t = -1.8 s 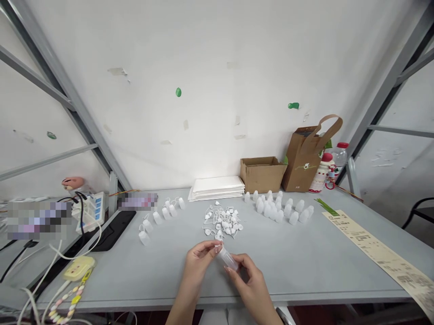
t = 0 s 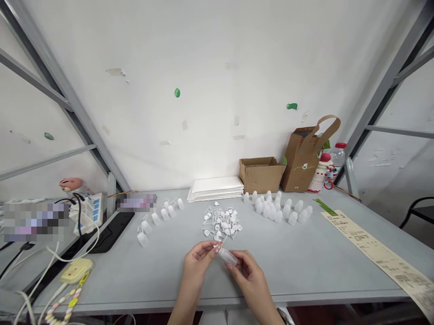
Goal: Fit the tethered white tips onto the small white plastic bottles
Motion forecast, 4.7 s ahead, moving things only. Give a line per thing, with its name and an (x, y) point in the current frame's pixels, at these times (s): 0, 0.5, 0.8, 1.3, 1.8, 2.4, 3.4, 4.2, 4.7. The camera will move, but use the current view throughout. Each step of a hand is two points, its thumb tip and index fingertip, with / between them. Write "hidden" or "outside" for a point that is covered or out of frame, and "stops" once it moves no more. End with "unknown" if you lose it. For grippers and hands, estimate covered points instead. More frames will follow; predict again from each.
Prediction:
left hand: (220, 248)/(218, 244) (219, 250)/(220, 248) (221, 249)/(221, 247) (222, 248)/(222, 248) (221, 246)/(220, 245) (221, 246)/(220, 244) (222, 243)/(222, 241) (224, 249)/(224, 247) (227, 256)/(228, 264)
right hand: (230, 263)/(229, 257) (233, 258)/(228, 268) (234, 258)/(230, 267) (238, 255)/(234, 275) (230, 263)/(230, 258) (234, 258)/(229, 248) (234, 255)/(231, 257) (238, 255)/(235, 275) (241, 254)/(235, 264)

